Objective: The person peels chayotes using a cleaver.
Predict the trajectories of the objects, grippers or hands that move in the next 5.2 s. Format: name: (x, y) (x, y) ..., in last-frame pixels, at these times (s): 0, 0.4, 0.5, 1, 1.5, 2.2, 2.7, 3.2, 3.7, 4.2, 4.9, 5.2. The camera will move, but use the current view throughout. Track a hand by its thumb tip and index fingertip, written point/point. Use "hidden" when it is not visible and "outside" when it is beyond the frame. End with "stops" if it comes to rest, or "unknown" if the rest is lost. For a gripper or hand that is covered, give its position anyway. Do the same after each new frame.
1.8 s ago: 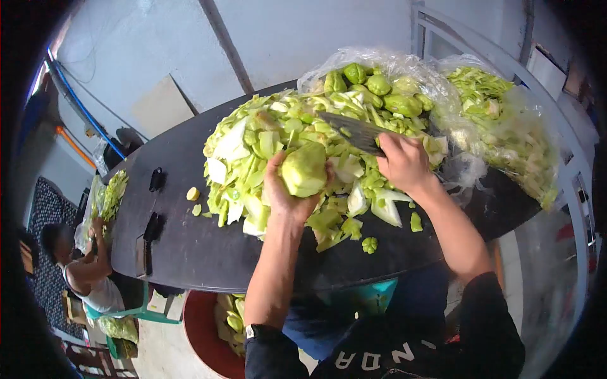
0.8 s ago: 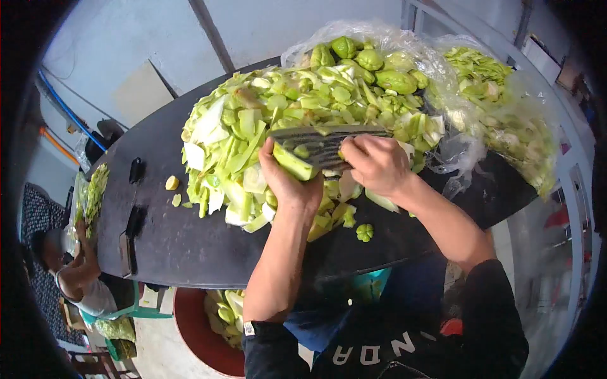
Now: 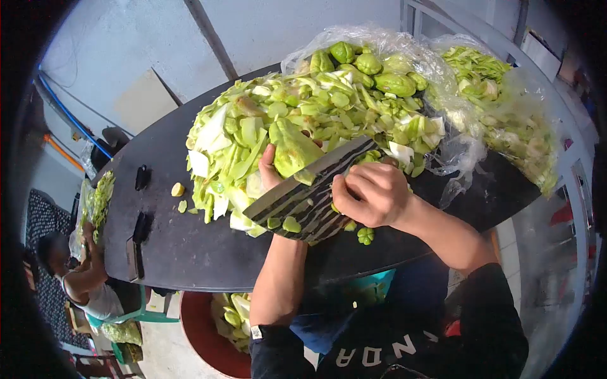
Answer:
pale green chayote: (296, 152) (294, 148) (293, 148) (293, 150) (289, 159) (298, 154) (293, 152) (293, 145) (307, 161) (306, 160) (295, 148) (295, 146)
cleaver with striped blade: (311, 192) (315, 185) (320, 172) (317, 185) (335, 153) (353, 112) (313, 190) (319, 177) (329, 131) (336, 128) (318, 177) (322, 174)
left hand: (261, 147)/(297, 129) (266, 150)/(295, 131) (265, 151)/(291, 131) (263, 149)/(294, 131) (259, 149)/(286, 125) (268, 145)/(295, 121) (262, 150)/(295, 128) (264, 151)/(288, 123) (278, 152)/(302, 127) (278, 151)/(301, 129) (270, 149)/(292, 134) (269, 145)/(292, 131)
right hand: (345, 186)/(342, 179) (353, 181)/(352, 177) (353, 169)/(353, 167) (348, 179)/(348, 175) (363, 163)/(362, 159) (383, 134)/(377, 122) (343, 187)/(343, 183) (350, 169)/(350, 168) (358, 141)/(357, 139) (367, 139)/(361, 133) (348, 173)/(348, 171) (355, 171)/(356, 170)

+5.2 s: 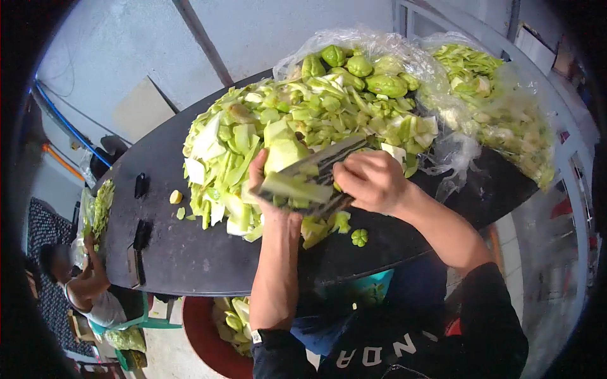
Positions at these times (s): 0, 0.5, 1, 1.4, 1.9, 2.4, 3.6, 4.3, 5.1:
pale green chayote: (285, 152) (292, 170) (284, 153) (285, 165) (294, 163) (288, 144) (282, 153) (289, 168) (301, 163)
cleaver with striped blade: (311, 178) (316, 157) (310, 181) (315, 158) (329, 136) (312, 175) (319, 173) (313, 146) (325, 130)
left hand: (260, 152)/(282, 137) (264, 153)/(288, 136) (260, 156)/(280, 137) (256, 152)/(277, 136) (267, 149)/(294, 134) (260, 149)/(291, 134) (253, 151)/(286, 141) (259, 150)/(286, 134) (268, 148)/(302, 139)
right hand: (344, 174)/(345, 173) (349, 160)/(344, 151) (341, 177)/(341, 175) (347, 169)/(343, 158) (358, 153)/(354, 142) (344, 175)/(345, 171) (346, 174)/(345, 171) (346, 163)/(345, 155) (362, 152)/(356, 140)

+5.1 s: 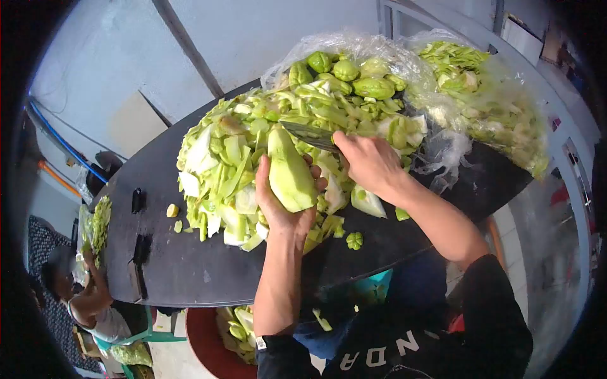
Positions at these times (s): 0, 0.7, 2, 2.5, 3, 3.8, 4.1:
pale green chayote: (290, 171) (274, 172) (274, 166) (286, 179) (286, 172) (265, 164) (266, 177)
cleaver with striped blade: (313, 137) (296, 206) (299, 195) (306, 151) (327, 125) (298, 184) (298, 170)
left hand: (258, 159)/(290, 148) (242, 169)/(274, 155) (246, 168)/(274, 150) (255, 163)/(283, 146) (260, 159)/(274, 150) (241, 164)/(262, 144) (241, 165)/(262, 145)
right hand: (351, 156)/(344, 145) (323, 202)/(323, 200) (332, 187)/(331, 185) (339, 163)/(335, 156) (353, 145)/(352, 133) (330, 183)/(329, 177) (335, 177)/(334, 171)

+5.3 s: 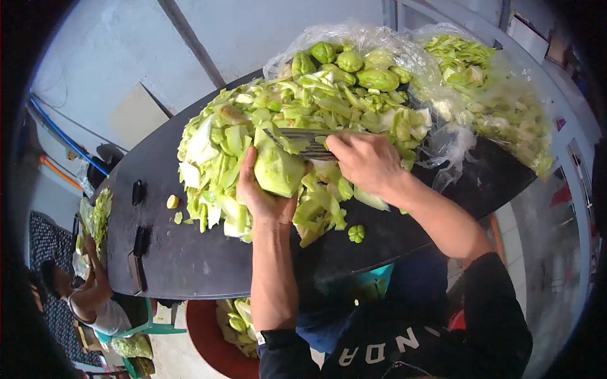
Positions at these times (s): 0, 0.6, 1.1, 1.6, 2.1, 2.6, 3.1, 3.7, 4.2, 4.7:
pale green chayote: (278, 166) (273, 151) (277, 158) (282, 156) (281, 163) (278, 164) (286, 162) (277, 153) (286, 166) (288, 158)
cleaver with striped blade: (308, 144) (303, 165) (307, 161) (303, 164) (309, 141) (313, 141) (323, 122) (296, 178) (306, 146) (331, 112)
left hand: (247, 150)/(269, 131) (251, 154)/(271, 139) (254, 153)/(275, 135) (253, 156)/(272, 139) (254, 153)/(272, 136) (250, 151)/(267, 135) (260, 148)/(285, 134) (251, 154)/(275, 140) (258, 148)/(283, 140) (257, 147)/(293, 132)
right hand: (343, 153)/(339, 149) (337, 166)/(334, 159) (340, 164)/(340, 163) (338, 157)/(337, 156) (347, 151)/(344, 143) (343, 148)/(341, 144) (358, 139)/(351, 129) (328, 174)/(326, 168) (341, 156)/(337, 147) (357, 134)/(354, 119)

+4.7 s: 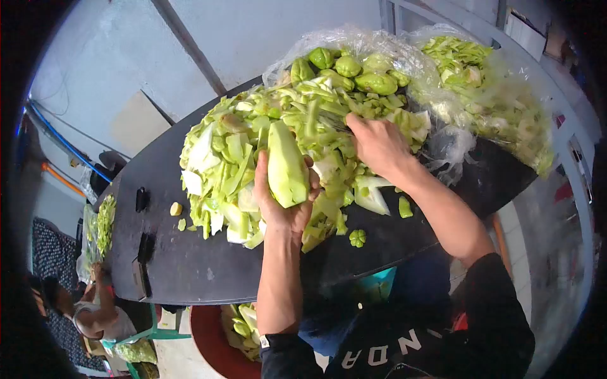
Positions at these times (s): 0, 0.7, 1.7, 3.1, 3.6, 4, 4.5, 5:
pale green chayote: (287, 166) (276, 174) (275, 160) (299, 160) (292, 155) (282, 157) (278, 161) (257, 173)
cleaver with striped blade: (329, 118) (300, 161) (325, 125) (331, 116) (323, 125) (329, 125) (322, 139) (291, 172)
left hand: (257, 155)/(292, 140) (249, 162)/(274, 143) (248, 154)/(272, 139) (294, 153)/(282, 135) (312, 166)/(279, 137) (262, 152)/(268, 142) (252, 156)/(266, 142) (230, 171)/(245, 152)
right hand: (356, 140)/(352, 125) (334, 167)/(334, 165) (355, 142)/(353, 134) (360, 128)/(356, 120) (358, 133)/(354, 130) (357, 139)/(359, 126) (352, 155)/(354, 140) (322, 193)/(332, 185)

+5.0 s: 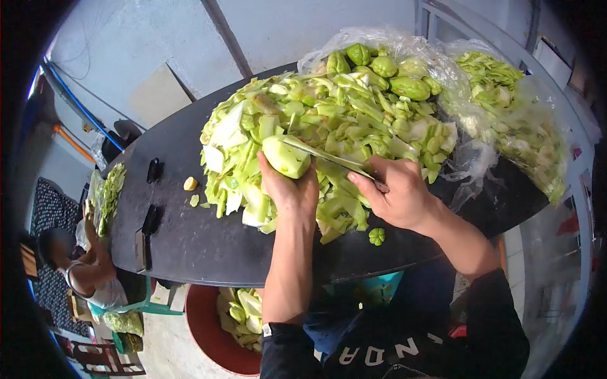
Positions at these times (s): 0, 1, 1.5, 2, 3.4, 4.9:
pale green chayote: (286, 156) (287, 167) (291, 169) (315, 169) (351, 155) (325, 145)
cleaver with striped blade: (330, 159) (321, 202) (324, 198) (352, 159) (331, 140) (386, 128)
left hand: (260, 151)/(277, 134) (253, 153)/(265, 149) (251, 153)/(265, 148) (269, 151)/(290, 142) (345, 152)/(345, 136) (299, 140)/(311, 131)
right hand: (358, 185)/(369, 178) (357, 211)/(355, 200) (359, 208)/(357, 198) (363, 183)/(365, 174) (358, 190)/(355, 165) (392, 104)/(398, 110)

